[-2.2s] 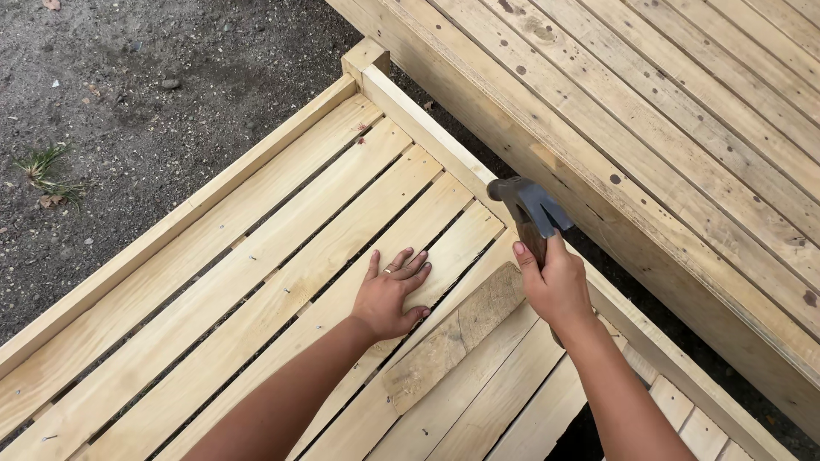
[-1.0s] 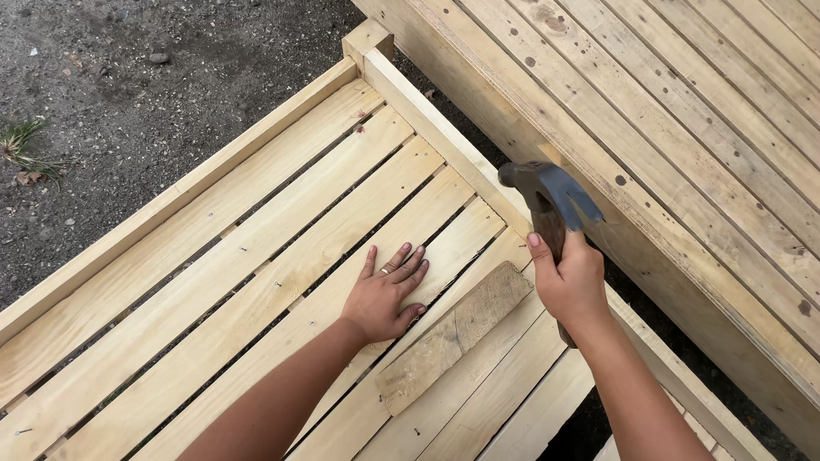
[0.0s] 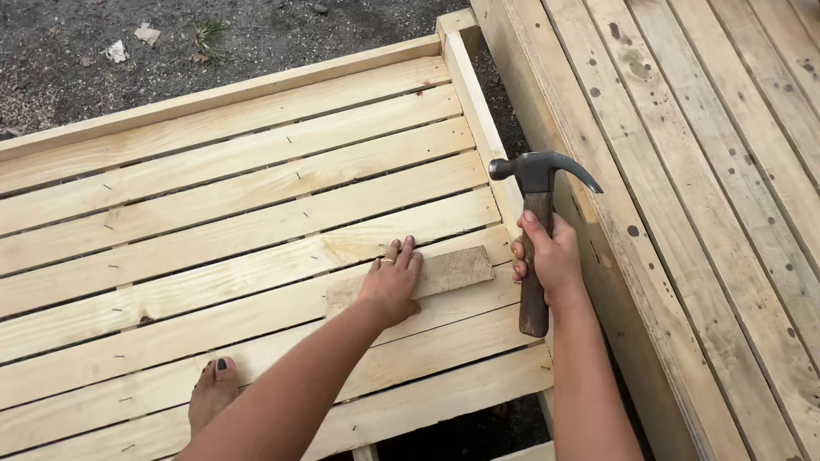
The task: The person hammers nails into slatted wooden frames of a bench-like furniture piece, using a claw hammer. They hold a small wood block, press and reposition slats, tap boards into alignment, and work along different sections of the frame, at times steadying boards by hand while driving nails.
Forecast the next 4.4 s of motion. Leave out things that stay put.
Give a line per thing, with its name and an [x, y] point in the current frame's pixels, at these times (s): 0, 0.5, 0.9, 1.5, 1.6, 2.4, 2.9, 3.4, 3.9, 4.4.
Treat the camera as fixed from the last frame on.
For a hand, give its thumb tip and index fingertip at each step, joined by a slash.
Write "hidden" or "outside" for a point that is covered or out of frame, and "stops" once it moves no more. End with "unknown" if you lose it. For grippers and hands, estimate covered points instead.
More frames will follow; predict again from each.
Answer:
claw hammer with wooden handle: [538, 218] [532, 195] [525, 238] [561, 305] [528, 326] [555, 291] [573, 271] [588, 277] [529, 276] [520, 357]
small weathered wood block: [413, 280] [304, 283] [291, 319] [290, 328] stops
left hand: [412, 310]/[416, 253] [311, 305]/[307, 251] [316, 318]/[292, 255] [462, 316]/[459, 278] [457, 300]/[458, 277] [449, 295]/[448, 255] [450, 296]/[448, 256] [451, 297]/[449, 258] [450, 288]/[451, 251] [449, 286]/[451, 250]
right hand: [523, 211]/[521, 225] [512, 192]/[515, 205] [503, 236]/[511, 245] [543, 303]/[554, 322] [517, 319]/[527, 339] [532, 300]/[542, 303] [544, 287]/[553, 289] [546, 284]/[557, 282] [514, 277]/[521, 301] [501, 354]/[515, 359]

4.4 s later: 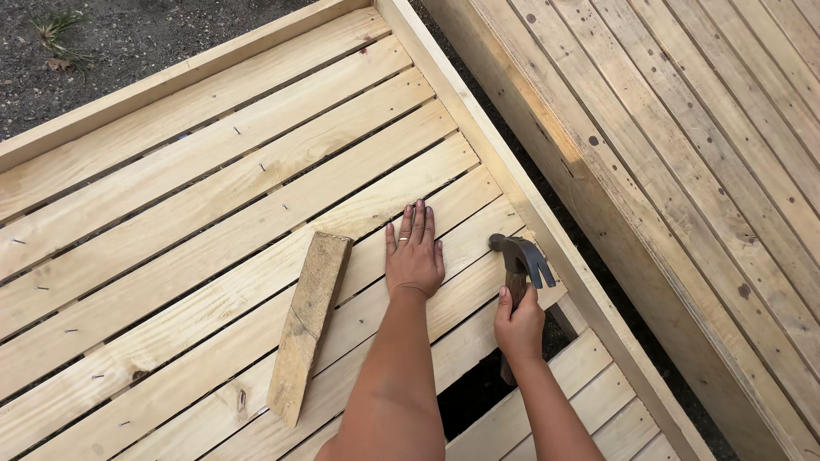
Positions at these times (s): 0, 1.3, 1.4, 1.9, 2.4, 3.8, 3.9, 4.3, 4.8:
claw hammer with wooden handle: [518, 284] [531, 279] [545, 275] [624, 185] [539, 181] [578, 284] [559, 277] [524, 236] [524, 230]
small weathered wood block: [310, 327] [386, 229] [377, 233] [381, 205] [413, 209] [421, 223] [418, 219] [420, 226] [420, 226]
left hand: [438, 241]/[429, 207] [426, 207]/[350, 199] [421, 212]/[343, 216] [419, 195]/[365, 202] [430, 221]/[401, 207] [426, 238]/[408, 224] [426, 240]/[406, 226] [426, 243]/[406, 231] [427, 241]/[406, 233]
right hand: [502, 287]/[513, 288] [521, 276]/[515, 288] [535, 277]/[529, 288] [614, 211]/[591, 213] [530, 209]/[547, 210] [560, 284]/[563, 294] [544, 278]/[548, 285] [512, 238]/[529, 243] [515, 238]/[521, 250]

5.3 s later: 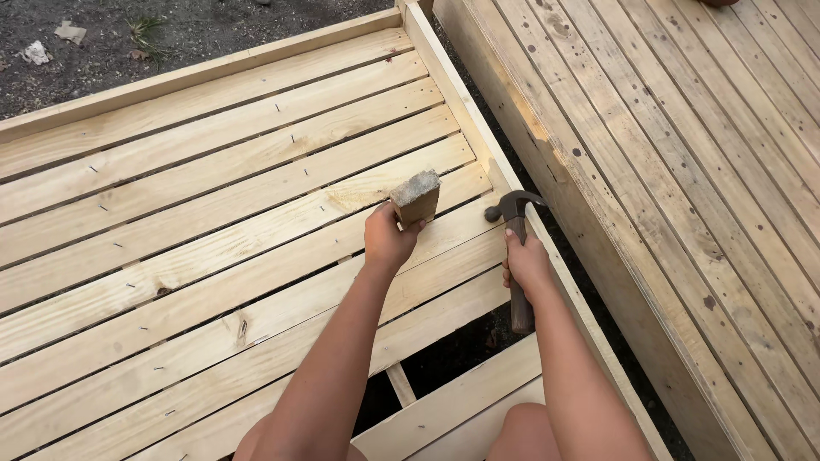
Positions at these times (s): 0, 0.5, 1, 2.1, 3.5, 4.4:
claw hammer with wooden handle: [516, 238] [548, 284] [516, 251] [531, 326] [612, 373] [530, 356]
small weathered wood block: [416, 201] [419, 227] [441, 235] [439, 235] [451, 255] [305, 239]
left hand: [422, 219]/[408, 213] [437, 243]/[427, 231] [449, 253]/[440, 238] [449, 267]/[439, 255] [443, 269]/[440, 248] [453, 287]/[441, 253]
right hand: [507, 234]/[510, 249] [539, 277]/[535, 292] [511, 277]/[527, 277] [522, 315]/[520, 331] [603, 379]/[589, 372] [532, 341]/[516, 354]

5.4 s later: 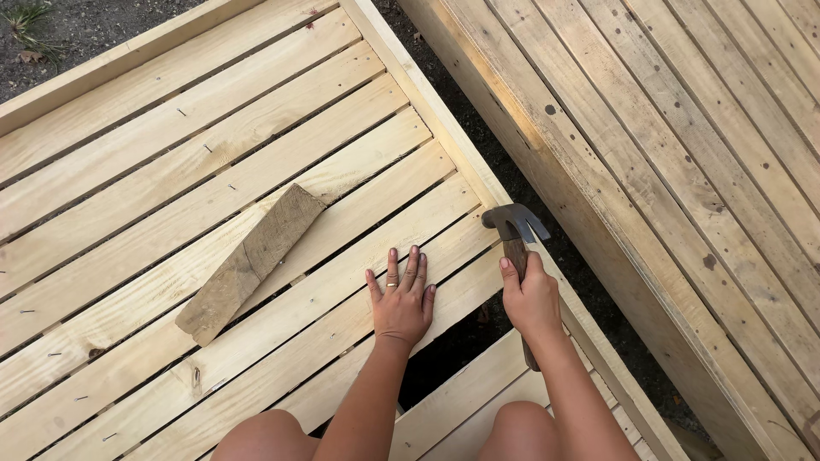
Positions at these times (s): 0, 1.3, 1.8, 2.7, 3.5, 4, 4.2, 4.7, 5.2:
claw hammer with wooden handle: [516, 254] [450, 257] [450, 257] [525, 238] [527, 244] [560, 224] [520, 254] [517, 241] [534, 237]
right hand: [502, 256]/[516, 259] [487, 229]/[492, 214] [491, 232]/[491, 216] [522, 267]/[523, 275] [531, 274]/[536, 289] [548, 264]/[552, 282] [520, 266]/[531, 280] [520, 270]/[528, 286] [523, 271]/[529, 276]

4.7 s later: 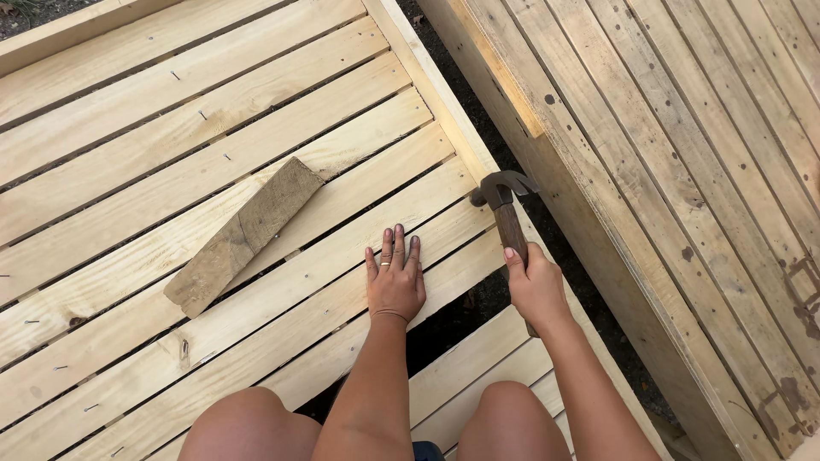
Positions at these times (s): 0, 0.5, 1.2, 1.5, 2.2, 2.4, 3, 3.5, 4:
claw hammer with wooden handle: [509, 228] [525, 225] [544, 337] [531, 322] [525, 302] stops
left hand: [417, 268]/[415, 240] [419, 264]/[417, 237] [416, 260]/[408, 230] [420, 251]/[408, 220] [469, 266]/[425, 214] [467, 265]/[424, 216] [435, 260]/[436, 223] stops
right hand: [511, 255]/[518, 271] [514, 256]/[519, 262] [533, 351]/[544, 350] [522, 346]/[529, 337] [519, 331]/[525, 325] stops

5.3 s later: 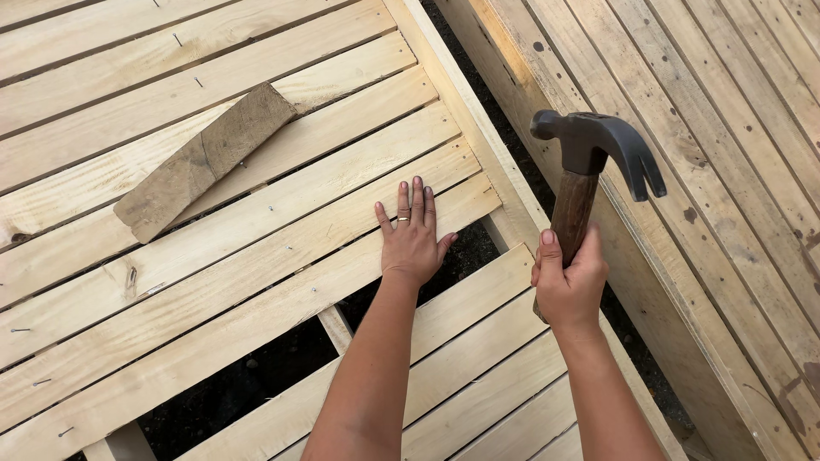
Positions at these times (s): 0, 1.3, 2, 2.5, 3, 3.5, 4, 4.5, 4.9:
claw hammer with wooden handle: [577, 195] [487, 273] [487, 273] [487, 273] [487, 273] [515, 262] [543, 211] [586, 197] [545, 205]
left hand: [457, 233]/[428, 189] [449, 253]/[426, 187] [451, 251]/[426, 186] [450, 251]/[426, 187] [453, 244]/[425, 185] [457, 231]/[429, 185] stops
right hand: [543, 237]/[548, 244] [486, 200]/[491, 181] [480, 216]/[496, 183] [477, 218]/[490, 184] [476, 237]/[489, 232] [518, 281]/[520, 293] [536, 236]/[542, 249] [558, 235]/[549, 241] [525, 224]/[528, 246]

